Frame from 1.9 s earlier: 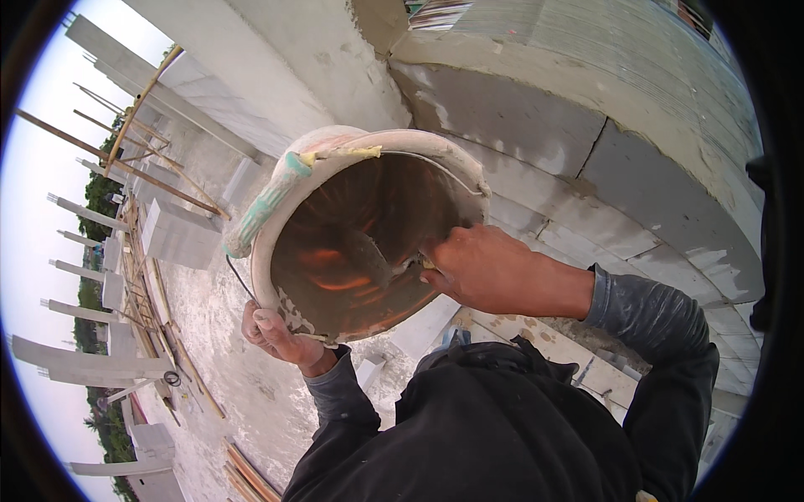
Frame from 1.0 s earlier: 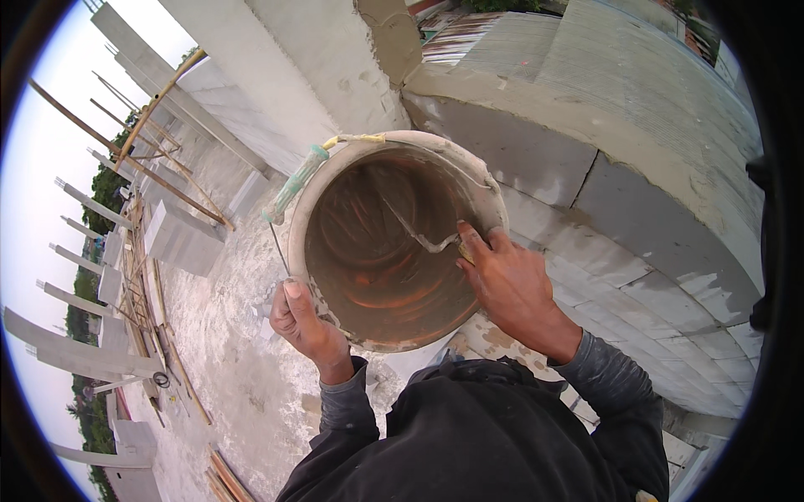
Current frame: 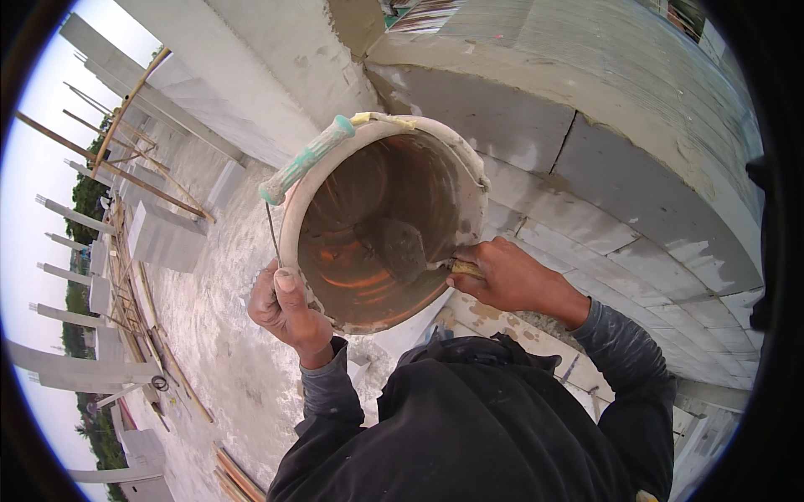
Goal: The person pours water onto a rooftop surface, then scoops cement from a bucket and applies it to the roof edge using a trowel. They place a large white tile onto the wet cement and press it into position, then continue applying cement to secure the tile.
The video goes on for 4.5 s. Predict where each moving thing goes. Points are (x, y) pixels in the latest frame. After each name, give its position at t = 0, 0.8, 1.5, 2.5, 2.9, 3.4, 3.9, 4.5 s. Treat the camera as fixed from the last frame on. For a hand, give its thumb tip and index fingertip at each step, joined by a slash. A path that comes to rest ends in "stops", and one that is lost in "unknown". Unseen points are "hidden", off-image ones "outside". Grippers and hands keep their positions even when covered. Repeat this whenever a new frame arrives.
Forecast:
mortar bucket: (381, 223) (389, 238) (423, 256) (425, 261) (414, 259) (389, 249) (375, 255) (389, 258)
wooden-handled trowel: (415, 255) (420, 273) (699, 213) (710, 245) (663, 219) (517, 107) (458, 135) (436, 244)
left hand: (281, 272)/(301, 279) (285, 260)/(313, 259) (344, 238)/(365, 248) (368, 236)/(370, 261) (369, 239)/(364, 265) (356, 240)/(353, 263) (352, 255)/(351, 272) (362, 257)/(361, 261)
right hand: (455, 280)/(451, 260) (480, 318)/(468, 298) (738, 283)/(746, 247) (725, 315)/(749, 271) (697, 287)/(709, 238) (560, 144)/(534, 87) (492, 144)/(452, 107) (478, 268)/(480, 229)

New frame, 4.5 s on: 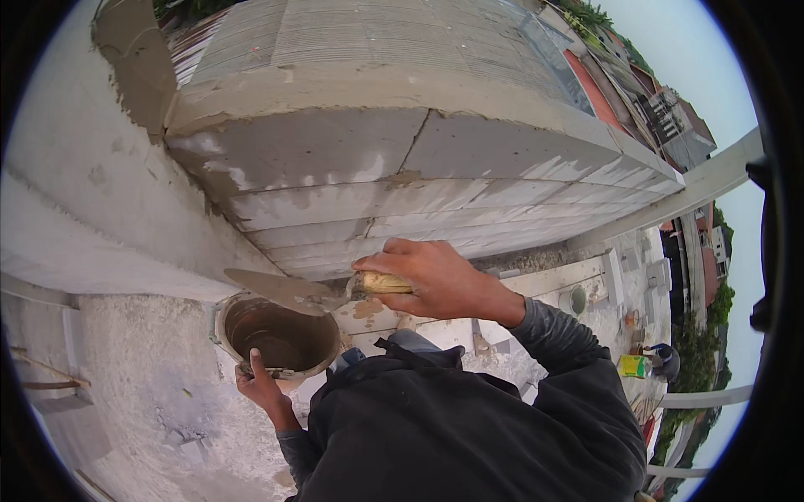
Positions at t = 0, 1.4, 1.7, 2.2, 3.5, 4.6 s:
mortar bucket: (279, 336) (462, 321) (457, 320) (457, 320) hidden hidden
wooden-handled trowel: (308, 294) (456, 328) (456, 328) (456, 328) hidden hidden
large white concrete block: (320, 391) (320, 391) (320, 391) (320, 391) (308, 364) (323, 363)
left hand: (252, 351)/(253, 354) (448, 309)/(442, 318) (403, 315)/(390, 314) (306, 365)/(297, 362) (332, 424)/(333, 415) (359, 380)/(335, 378)
right hand: (385, 300)/(364, 265) (452, 349)/(460, 343) (421, 336)/(425, 328) (367, 326)/(366, 313) (322, 285)/(327, 275) (357, 327)/(331, 341)

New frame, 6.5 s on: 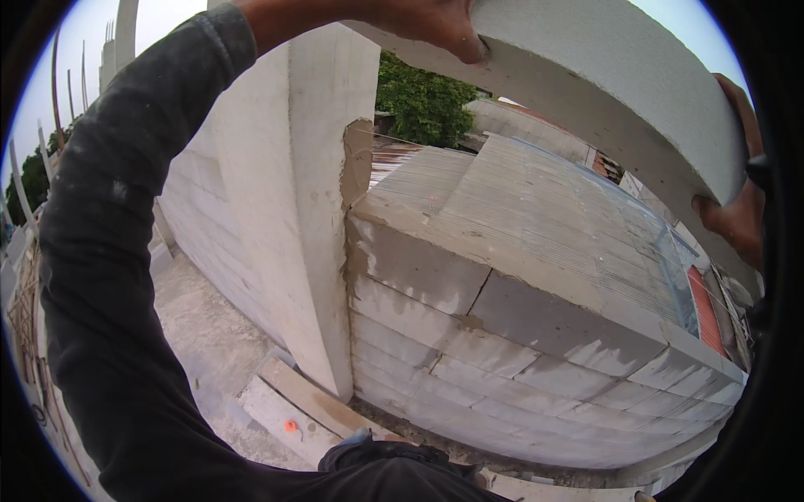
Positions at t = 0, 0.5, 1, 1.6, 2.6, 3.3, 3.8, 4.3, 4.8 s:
large white concrete block: (590, 94) (520, 144) (487, 199) (470, 202) (477, 210) (504, 219) (506, 228) (489, 210) (480, 209)
left hand: (485, 57)/outside (453, 127)/(487, 73) (422, 169)/(463, 131) (410, 178)/(445, 145) (398, 174)/(435, 136) (361, 165)/(407, 128) (367, 168)/(427, 130) (359, 154)/(396, 114) (337, 138)/(350, 123)

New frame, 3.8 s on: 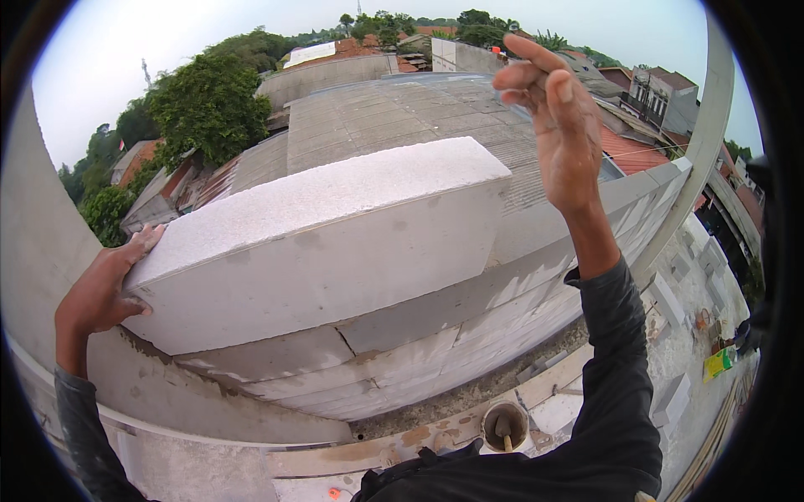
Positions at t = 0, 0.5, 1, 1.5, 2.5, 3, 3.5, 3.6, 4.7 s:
large white concrete block: (320, 251) (302, 255) (301, 262) (297, 267) (299, 265) (315, 260) (317, 257) (315, 255) (303, 252)
left hand: (143, 322)/(157, 226) (126, 315)/(120, 237) (102, 312)/(97, 289) (98, 307)/(96, 292) (112, 325)/(107, 279) (93, 320)/(89, 283) (91, 317)/(83, 281) (93, 316)/(84, 280) (131, 332)/(107, 266)
right hand: (560, 105)/(504, 63) (480, 197)/(493, 178) (504, 201)/(502, 188) (507, 201)/(503, 190) (521, 190)/(514, 180) (484, 208)/(503, 184) (449, 213)/(467, 188) (444, 212)/(462, 185) (448, 211)/(467, 189)

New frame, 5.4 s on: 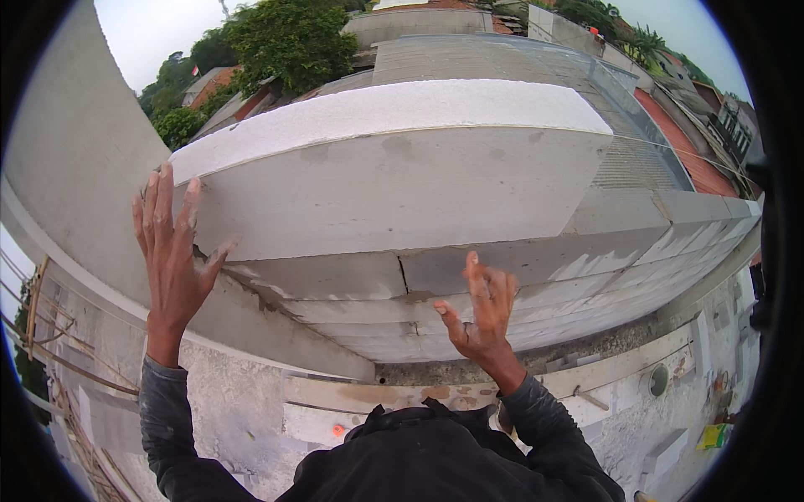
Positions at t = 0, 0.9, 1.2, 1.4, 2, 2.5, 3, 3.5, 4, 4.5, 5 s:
wooden-handled trowel: hidden (521, 411) (518, 415) (529, 407) (259, 313) (307, 300) (449, 289) (548, 270) (581, 252) (617, 298) (612, 259)
left hand: (220, 248)/(196, 189) (381, 402)/(391, 382) (392, 413)/(397, 392) (411, 404)/(410, 381) (356, 441)/(341, 425) (357, 438)/(344, 424) (380, 433)/(368, 416) (394, 422)/(383, 403) (401, 416)/(393, 396) (393, 418)/(387, 400) (392, 419)/(386, 401)
right hand: (438, 304)/(472, 255) (503, 424)/(512, 425) (503, 434)/(509, 433) (513, 432)/(521, 428) (304, 338)/(303, 321) (350, 327)/(351, 311) (470, 324)/(475, 307) (551, 307)/(560, 292) (574, 297)/(554, 303) (612, 343)/(586, 350) (611, 298)/(595, 323)

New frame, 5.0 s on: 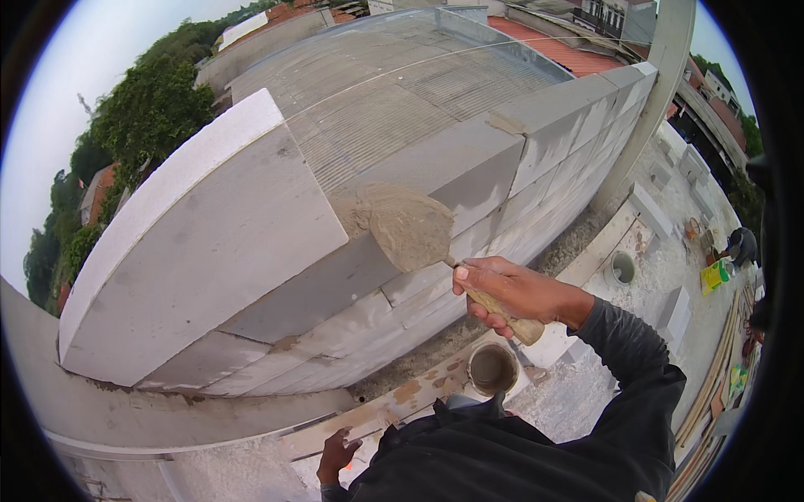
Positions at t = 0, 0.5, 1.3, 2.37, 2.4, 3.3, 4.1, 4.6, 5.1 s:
wooden-handled trowel: (421, 238) (395, 232) (298, 365) (179, 384) (178, 383) (181, 375) (366, 363) (551, 364) (502, 443)
left hand: (362, 442)/(349, 428) (362, 450)/(347, 436) (268, 460)/(243, 456) (127, 435)/(107, 446) (127, 435)/(107, 446) (129, 440)/(109, 449) (114, 432)/(97, 442) (309, 377)/(300, 361) (453, 364)/(442, 359)
right hand: (460, 271)/(463, 300) (437, 257)/(442, 289) (348, 408)/(345, 414) (214, 430)/(206, 412) (214, 429)/(206, 412) (209, 424)/(206, 407) (378, 407)/(386, 391) (516, 393)/(522, 393) (482, 459)/(485, 463)

